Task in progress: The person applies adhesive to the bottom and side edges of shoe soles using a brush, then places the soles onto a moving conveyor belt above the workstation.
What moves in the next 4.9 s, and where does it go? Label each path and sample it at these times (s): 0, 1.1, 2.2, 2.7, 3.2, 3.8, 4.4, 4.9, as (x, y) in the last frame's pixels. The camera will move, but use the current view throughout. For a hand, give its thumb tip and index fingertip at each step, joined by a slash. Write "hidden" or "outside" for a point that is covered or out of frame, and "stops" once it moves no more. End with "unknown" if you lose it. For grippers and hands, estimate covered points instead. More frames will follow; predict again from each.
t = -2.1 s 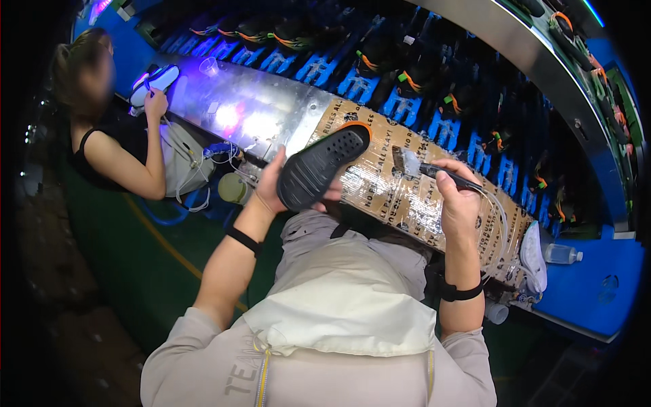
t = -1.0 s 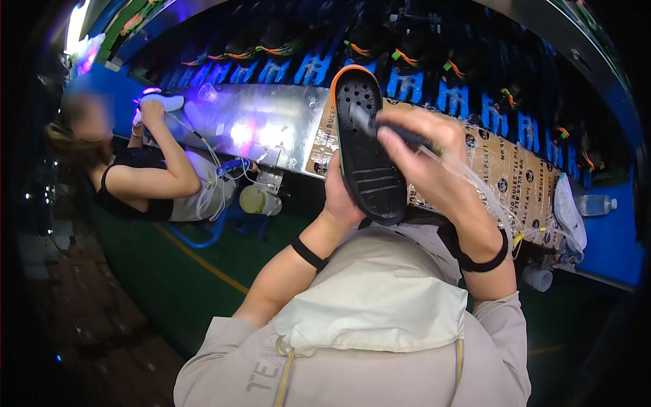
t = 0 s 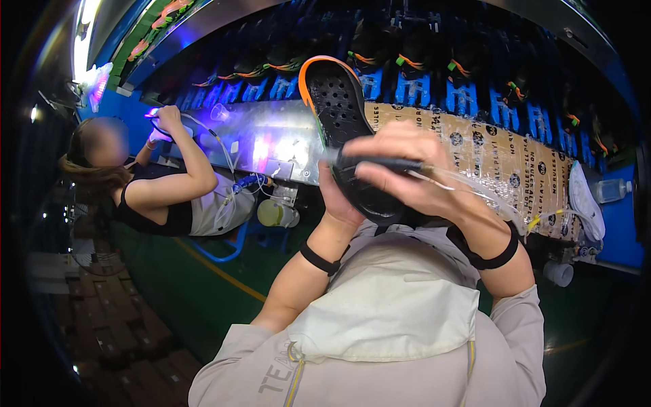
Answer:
glue brush with feed tube: (374, 161) (390, 228) (409, 214) (430, 193) (471, 99) (396, 173) (463, 141) (454, 142)
black sole with orange heel: (351, 137) (304, 98) (414, 119) (404, 124) (390, 123) (385, 133) (319, 140) outside
left hand: (315, 153)/(363, 131) (260, 119)/(344, 89) (392, 86)/(413, 105) (375, 95)/(396, 111) (356, 105)/(390, 110) (350, 123)/(390, 124) (287, 142)/(329, 130) (179, 17)/(202, 4)
right hand: (362, 174)/(353, 155) (386, 233)/(365, 210) (419, 222)/(395, 200) (438, 198)/(421, 179) (465, 115)/(462, 91) (398, 184)/(383, 161) (461, 143)/(461, 130) (455, 148)/(455, 133)

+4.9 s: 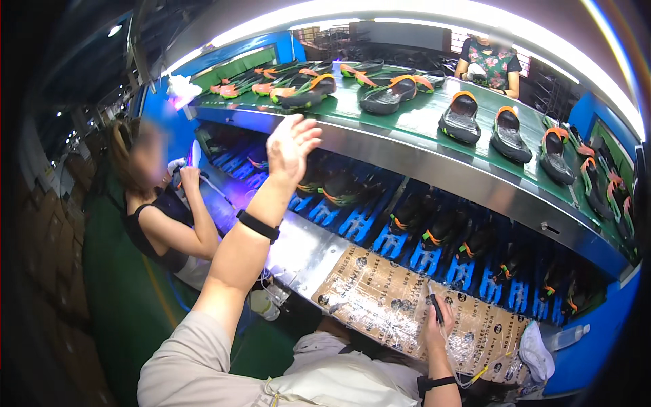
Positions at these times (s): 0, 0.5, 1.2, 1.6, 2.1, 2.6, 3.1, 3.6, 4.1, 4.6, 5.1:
glue brush with feed tube: (434, 303) (431, 305) (430, 303) (429, 304) (417, 299) (376, 282) (373, 278) (380, 298) (361, 287) (357, 297) (332, 314)
black sole with orange heel: (307, 94) (337, 90) (336, 90) (336, 90) (336, 90) hidden hidden hidden hidden hidden hidden
black sole with orange heel: (283, 88) (283, 88) (288, 95) (286, 157) (339, 280) (356, 297) (359, 304) (354, 296) (353, 303) (335, 286) (309, 252)
left hand: (282, 115)/(300, 112) (326, 96)/(319, 91) (286, 96)/(276, 102) (294, 164)/(299, 161) (337, 278)/(350, 271) (329, 275)/(368, 278) (338, 280)/(374, 283) (331, 272)/(369, 274) (323, 274)/(365, 276) (310, 259)/(345, 256) (287, 232)/(334, 238)
right hand: (433, 308)/(437, 297) (428, 310)/(433, 299) (429, 308)/(433, 297) (428, 306)/(432, 296) (415, 303)/(415, 293) (373, 286)/(371, 277) (366, 280)/(368, 271) (374, 305)/(374, 294) (357, 297)/(356, 283) (343, 312)/(342, 299) (329, 320)/(327, 308)

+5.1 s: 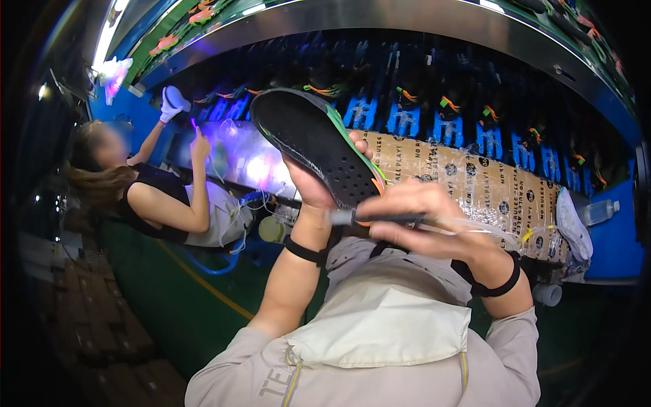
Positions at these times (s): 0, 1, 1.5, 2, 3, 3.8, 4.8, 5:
glue brush with feed tube: (376, 218) (393, 199) (390, 201) (424, 172) (376, 223) (341, 186) (345, 195) (345, 215)
black sole with orange heel: (317, 148) (403, 122) (387, 129) (323, 195) (360, 184) (349, 175) (305, 148) (294, 138)
left hand: (282, 139)/(341, 123) (383, 73)/(410, 114) (381, 81)/(393, 120) (288, 187)/(334, 187) (335, 188)/(368, 179) (319, 184)/(357, 168) (279, 164)/(336, 147) (261, 158)/(323, 134)
right hand: (376, 227)/(368, 211) (395, 211)/(378, 193) (398, 213)/(380, 197) (422, 173)/(419, 165) (365, 221)/(364, 213) (343, 188)/(336, 174) (342, 219)/(328, 202) (346, 236)/(331, 215)

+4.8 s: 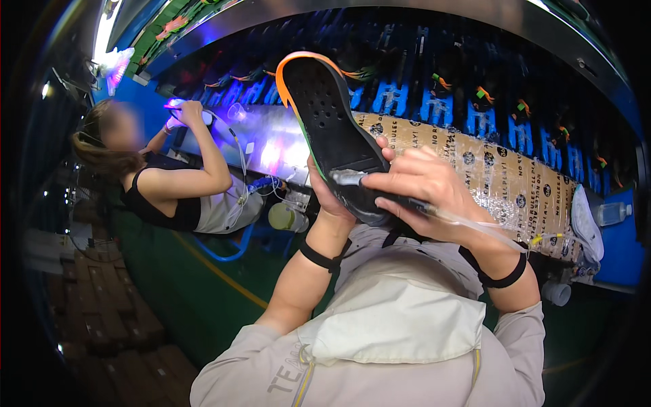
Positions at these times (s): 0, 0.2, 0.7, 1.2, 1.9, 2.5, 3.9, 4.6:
glue brush with feed tube: (384, 190) (388, 214) (405, 237) (411, 216) (422, 187) (411, 168) (408, 207) (405, 187)
black sole with orange heel: (334, 134) (322, 123) (347, 104) (421, 119) (411, 134) (363, 115) (421, 151) (388, 162)
left hand: (303, 152)/(368, 134) (283, 145)/(356, 119) (280, 115)/(377, 106) (373, 100)/(404, 111) (377, 112)/(404, 119) (322, 115)/(384, 110) (389, 125)/(414, 136) (352, 148)/(394, 150)
right hand: (380, 216)/(366, 199) (387, 238)/(373, 215) (403, 248)/(383, 227) (413, 233)/(395, 213) (420, 218)/(405, 198) (411, 183)/(404, 160) (414, 225)/(401, 205) (409, 193)/(401, 172)

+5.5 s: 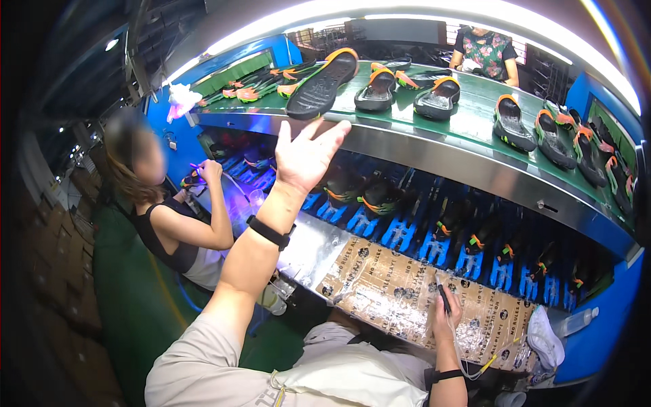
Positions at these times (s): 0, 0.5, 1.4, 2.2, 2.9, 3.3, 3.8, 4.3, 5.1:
glue brush with feed tube: (444, 296) (442, 296) (442, 300) (440, 291) (384, 266) (379, 265) (385, 275) (365, 277) (348, 283)
black sole with orange heel: hidden (307, 80) (279, 96) (332, 247) (363, 290) (366, 293) (358, 282) (356, 287) (319, 244)
left hand: (287, 120)/(326, 115) (321, 108)/(298, 90) (279, 82)/(277, 82) (321, 238)/(347, 237) (339, 270)/(377, 274) (344, 271)/(378, 272) (337, 259)/(372, 261) (335, 262)/(368, 265) (299, 226)/(343, 232)
right hand: (439, 298)/(444, 288) (439, 298)/(444, 288) (440, 304)/(444, 294) (437, 292)/(439, 287) (379, 267)/(380, 259) (371, 267)/(374, 258) (375, 284)/(376, 271) (362, 277)/(362, 268) (341, 294)/(339, 281)

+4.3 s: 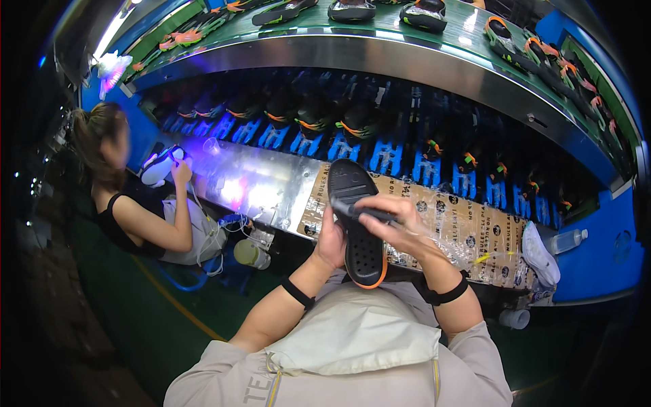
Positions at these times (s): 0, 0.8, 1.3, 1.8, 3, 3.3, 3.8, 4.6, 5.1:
glue brush with feed tube: (370, 213) (356, 224) (368, 225) (367, 234) (389, 209) (371, 183) (358, 239) (346, 207) (337, 228)
black sole with orange heel: (358, 224) (309, 184) (318, 151) (378, 172) (321, 222) (344, 219) (338, 206) (333, 199) (319, 188)
left hand: (327, 200)/(364, 196) (279, 168)/(332, 164) (271, 130)/(341, 128) (389, 129)/(392, 166) (293, 217)/(334, 221) (319, 221)/(354, 218) (314, 209)/(347, 201) (302, 201)/(343, 189) (291, 199)/(329, 186)
right hand: (367, 214)/(364, 202) (351, 239)/(345, 225) (362, 245)/(352, 227) (369, 242)/(355, 226) (388, 208)/(386, 202) (359, 183)/(360, 179) (346, 239)/(345, 233) (333, 207)/(329, 192) (332, 239)/(323, 225)

